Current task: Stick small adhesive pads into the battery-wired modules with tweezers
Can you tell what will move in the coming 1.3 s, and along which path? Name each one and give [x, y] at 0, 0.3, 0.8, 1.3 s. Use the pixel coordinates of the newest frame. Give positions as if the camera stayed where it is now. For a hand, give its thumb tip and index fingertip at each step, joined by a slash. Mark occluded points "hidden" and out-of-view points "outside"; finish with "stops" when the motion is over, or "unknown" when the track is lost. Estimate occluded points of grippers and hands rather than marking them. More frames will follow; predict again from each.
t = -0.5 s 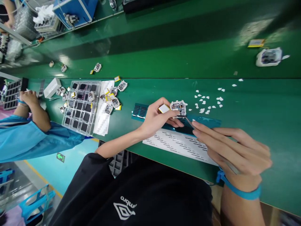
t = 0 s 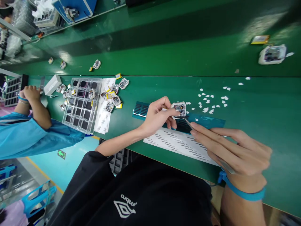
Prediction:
metal tweezers: [207, 143] [204, 144] [203, 144] [214, 143]
left hand: [190, 107]/[166, 110] [193, 110]/[169, 113] [193, 110]/[169, 113] [189, 112]/[185, 104]
right hand: [202, 135]/[196, 131] [200, 136]/[193, 130] [199, 137]/[191, 130] [203, 134]/[202, 128]

